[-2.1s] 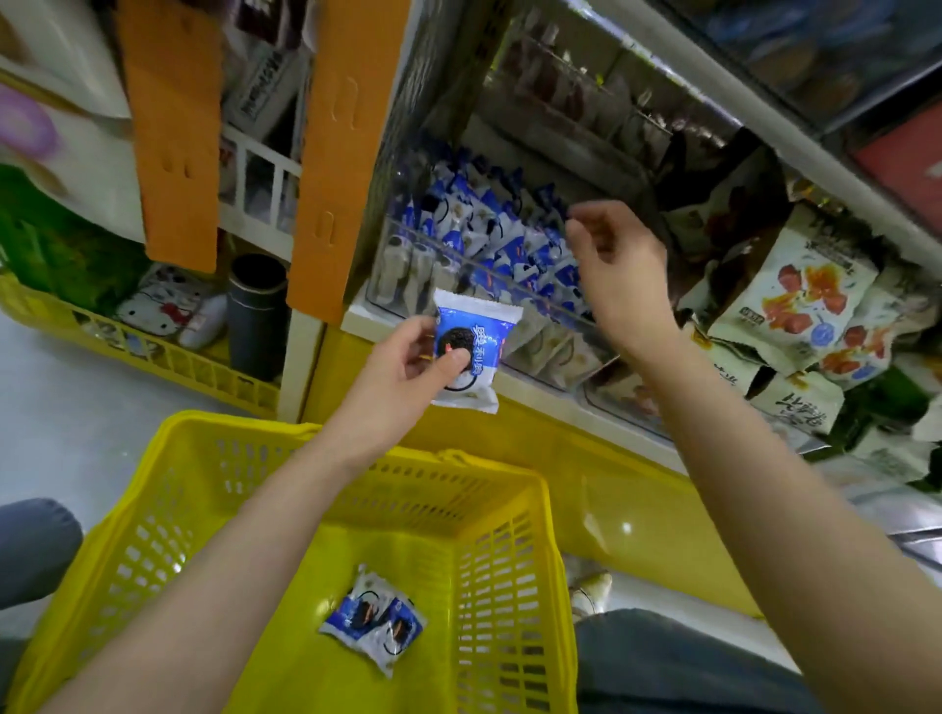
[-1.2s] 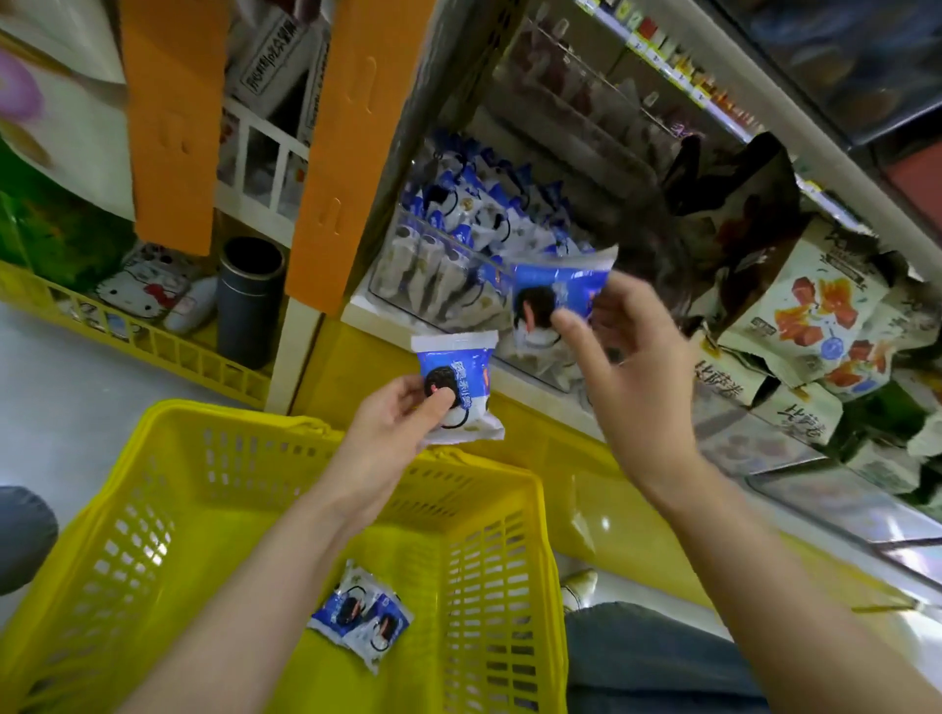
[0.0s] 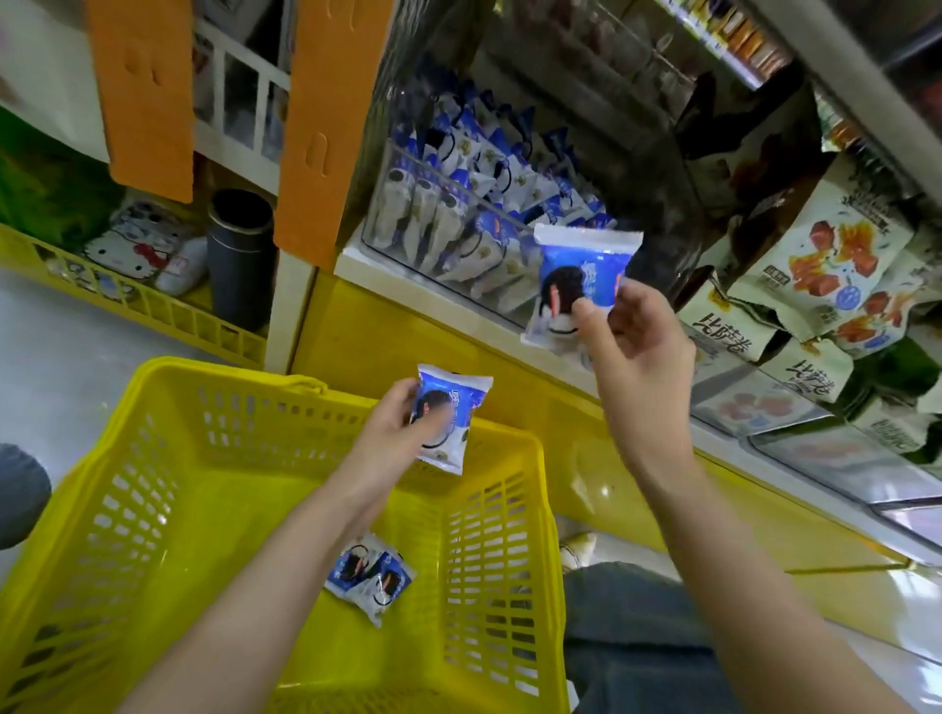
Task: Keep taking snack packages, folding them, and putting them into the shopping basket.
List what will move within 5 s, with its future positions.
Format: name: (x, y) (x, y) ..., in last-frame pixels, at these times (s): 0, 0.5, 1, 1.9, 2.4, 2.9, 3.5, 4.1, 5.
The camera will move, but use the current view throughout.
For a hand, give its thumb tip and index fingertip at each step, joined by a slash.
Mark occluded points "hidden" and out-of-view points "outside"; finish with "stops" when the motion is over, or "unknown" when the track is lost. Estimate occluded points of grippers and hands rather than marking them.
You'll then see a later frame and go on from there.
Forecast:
blue and white cookie packet: (447, 418) (447, 367) (450, 373) (434, 557) (402, 616) (415, 556) (409, 582) (412, 593) (424, 542)
blue and white cookie packet: (578, 287) (523, 177) (500, 189) hidden hidden hidden hidden hidden hidden
left hand: (449, 409)/(448, 386) (453, 352)/(449, 327) (454, 353)/(448, 331) (425, 531)/(440, 529) (403, 557)/(415, 574) (383, 549)/(387, 551) (401, 556)/(408, 555) (405, 543)/(403, 564) (408, 535)/(405, 528)
right hand: (578, 301)/(587, 284) (536, 166)/(555, 145) (499, 159)/(502, 182) (452, 532)/(443, 535) (409, 572)/(410, 571) (430, 570)/(435, 569) (412, 560)/(422, 549) (414, 559)/(418, 564) (465, 530)/(449, 543)

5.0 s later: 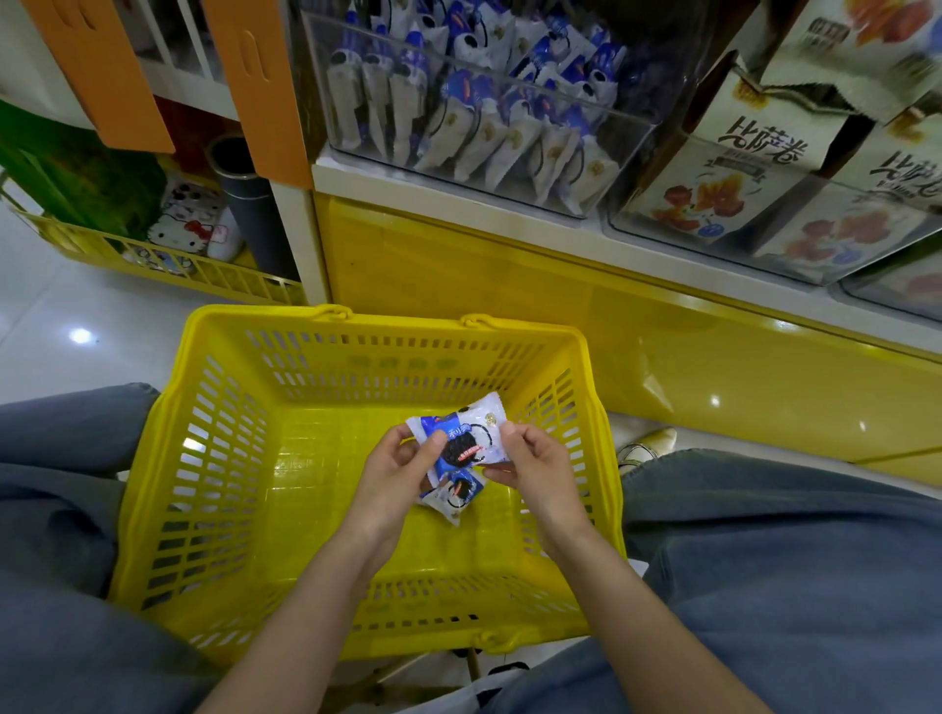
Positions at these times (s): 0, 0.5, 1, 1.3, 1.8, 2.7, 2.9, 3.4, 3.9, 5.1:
blue and white cookie packet: (461, 439) (476, 413) (600, 123) outside (483, 27) hidden hidden hidden hidden hidden
blue and white cookie packet: hidden hidden hidden hidden hidden (531, 5) outside (483, 450) (472, 507) (450, 484)
left hand: (442, 432)/(442, 428) (468, 382)/(473, 400) (497, 85)/(513, 73) (441, 33)/(445, 37) (434, 45)/(434, 61) (441, 37)/(455, 37) (424, 84)/(446, 59) (463, 417)/(474, 424) (474, 474)/(473, 475) (452, 467)/(453, 470)
right hand: (500, 424)/(486, 438) (479, 419)/(485, 383) (615, 128)/(607, 98) outside (470, 20)/(498, 26) outside outside (495, 435)/(502, 424) (476, 473)/(474, 487) (451, 497)/(461, 462)

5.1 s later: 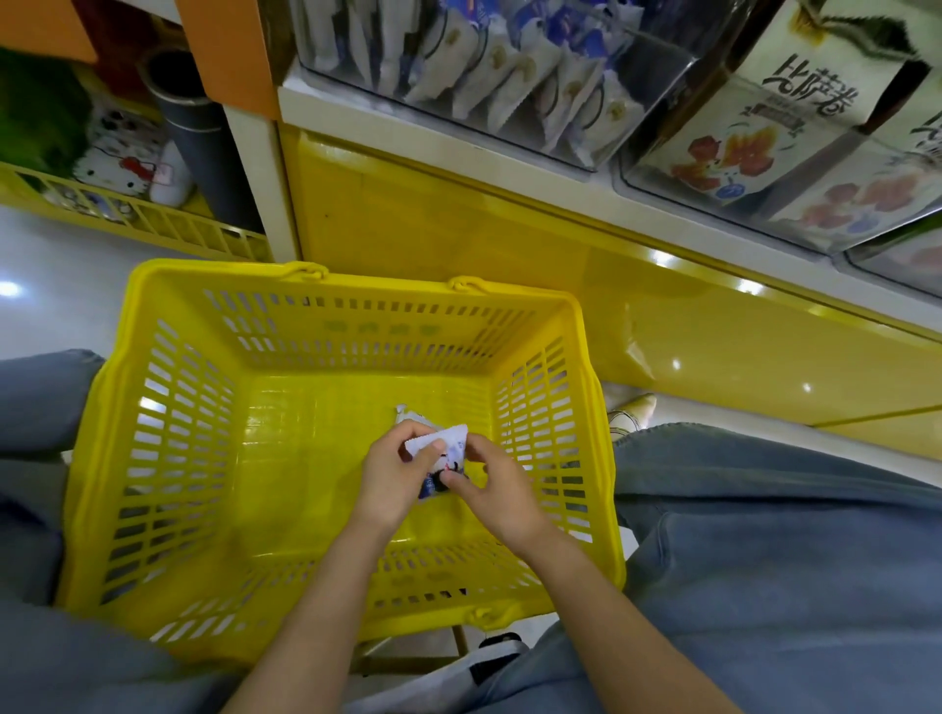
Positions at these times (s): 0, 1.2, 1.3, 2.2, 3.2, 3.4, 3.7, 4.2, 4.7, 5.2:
blue and white cookie packet: (439, 458) (485, 406) (483, 393) (477, 380) (463, 412) (460, 414) (457, 423) (489, 426) (482, 440) (496, 400)
left hand: (441, 440)/(443, 444) (480, 388)/(486, 384) (473, 373)/(478, 369) (435, 366)/(444, 369) (464, 393)/(468, 384) (447, 389)/(460, 378) (438, 390)/(461, 391) (493, 428)/(481, 401) (459, 413)/(459, 427) (491, 394)/(498, 389)
right hand: (440, 471)/(449, 435) (493, 398)/(493, 394) (486, 388)/(491, 382) (504, 406)/(513, 380) (480, 403)/(479, 384) (465, 415)/(482, 387) (461, 409)/(463, 406) (494, 413)/(495, 417) (474, 429)/(486, 422) (461, 434)/(498, 367)

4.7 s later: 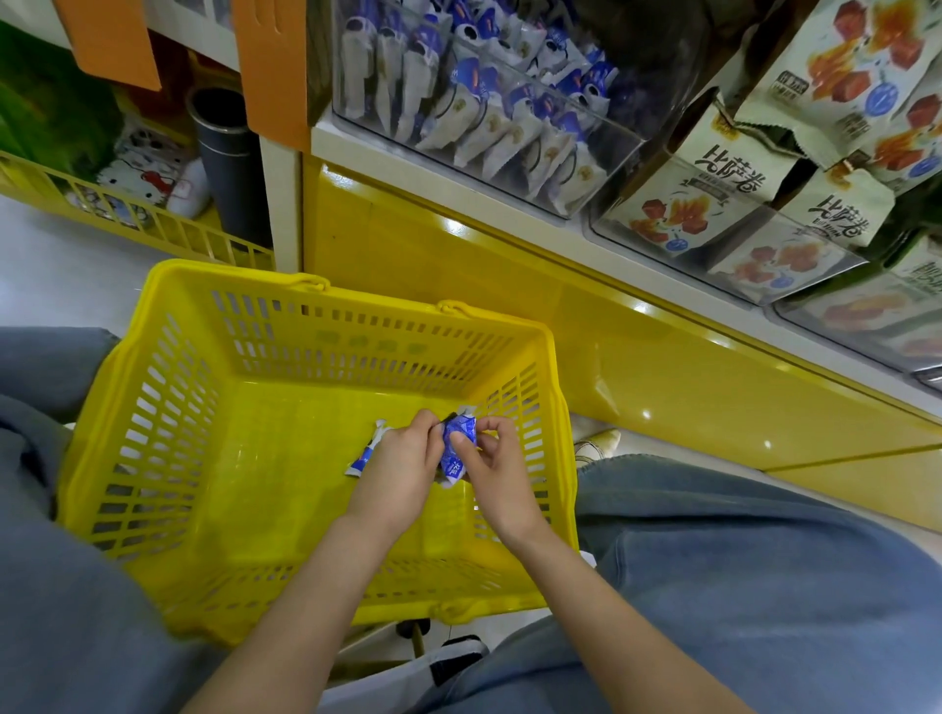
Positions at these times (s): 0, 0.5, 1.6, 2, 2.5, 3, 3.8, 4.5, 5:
blue and white cookie packet: (458, 445) (473, 408) outside (528, 34) hidden hidden hidden hidden hidden
blue and white cookie packet: hidden hidden hidden hidden hidden (569, 43) (479, 400) (470, 426) (460, 441)
left hand: (439, 418)/(437, 432) (469, 400)/(475, 398) (467, 25)/(457, 36) (459, 32)/(445, 52) (459, 26)/(449, 51) (462, 28)/(459, 47) (458, 360)/(484, 372) (465, 412)/(462, 424) (455, 411)/(460, 421)
right hand: (451, 434)/(462, 428) (440, 436)/(477, 378) outside (517, 20)/(536, 7) (581, 3)/(578, 18) (564, 29)/(572, 4) (503, 371)/(501, 356) (500, 397)/(496, 402) (456, 435)/(467, 405)

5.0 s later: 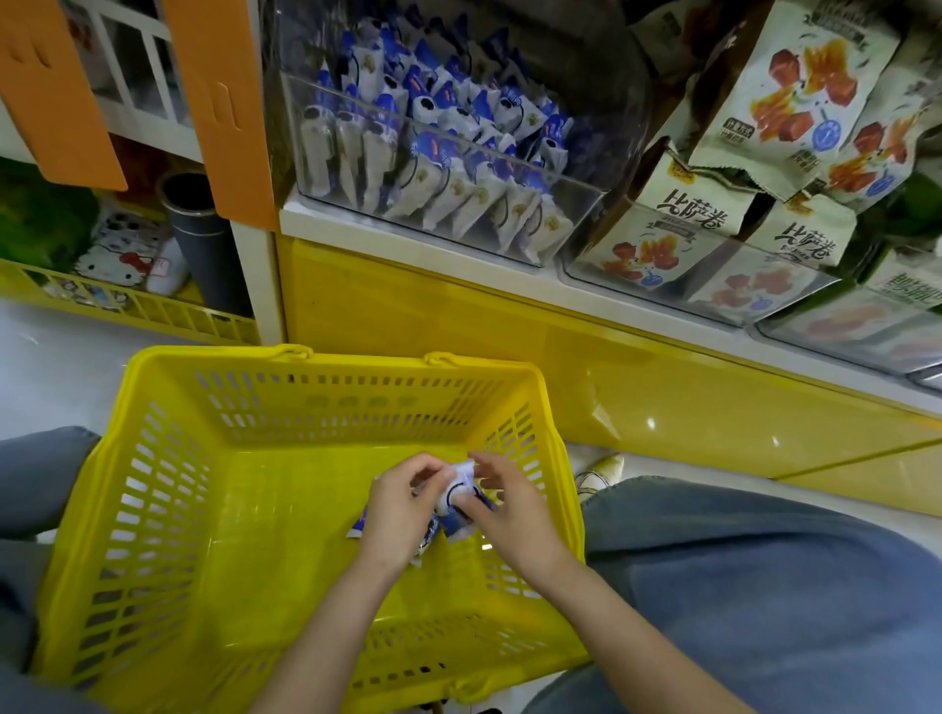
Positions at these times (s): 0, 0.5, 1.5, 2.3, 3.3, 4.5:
blue and white cookie packet: (459, 499) (457, 514) (447, 464) (440, 466) (474, 471) (460, 429)
left hand: (451, 468)/(456, 479) (458, 463)/(466, 474) (450, 444)/(458, 436) (435, 443)/(434, 443) (462, 447)/(487, 438) (443, 390)/(452, 403)
right hand: (454, 493)/(463, 459) (458, 475)/(466, 488) (450, 460)/(458, 437) (462, 444)/(457, 435) (444, 486)/(450, 458) (465, 446)/(469, 414)

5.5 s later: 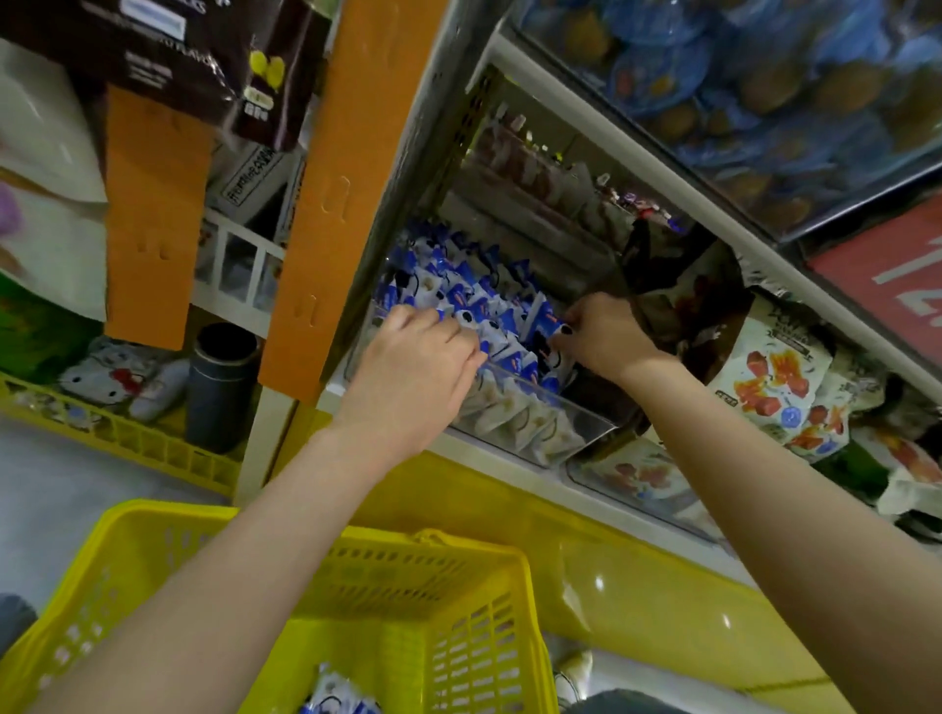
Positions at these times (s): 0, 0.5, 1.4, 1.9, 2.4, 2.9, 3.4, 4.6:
blue and white cookie packet: hidden hidden (561, 333) (590, 543) outside outside (437, 709) outside
left hand: (477, 351)/(458, 353) (479, 348)/(466, 354) (474, 345)/(491, 340) (497, 559)/(513, 556) (455, 683)/outside (435, 700)/outside (418, 682)/(420, 682) outside/(454, 686)
right hand: (551, 331)/(563, 322) (547, 314)/(545, 312) (569, 320)/(576, 296) (607, 564)/(620, 531) (468, 694)/(469, 686) (444, 709)/(445, 705) outside/(469, 708) (482, 682)/(483, 691)

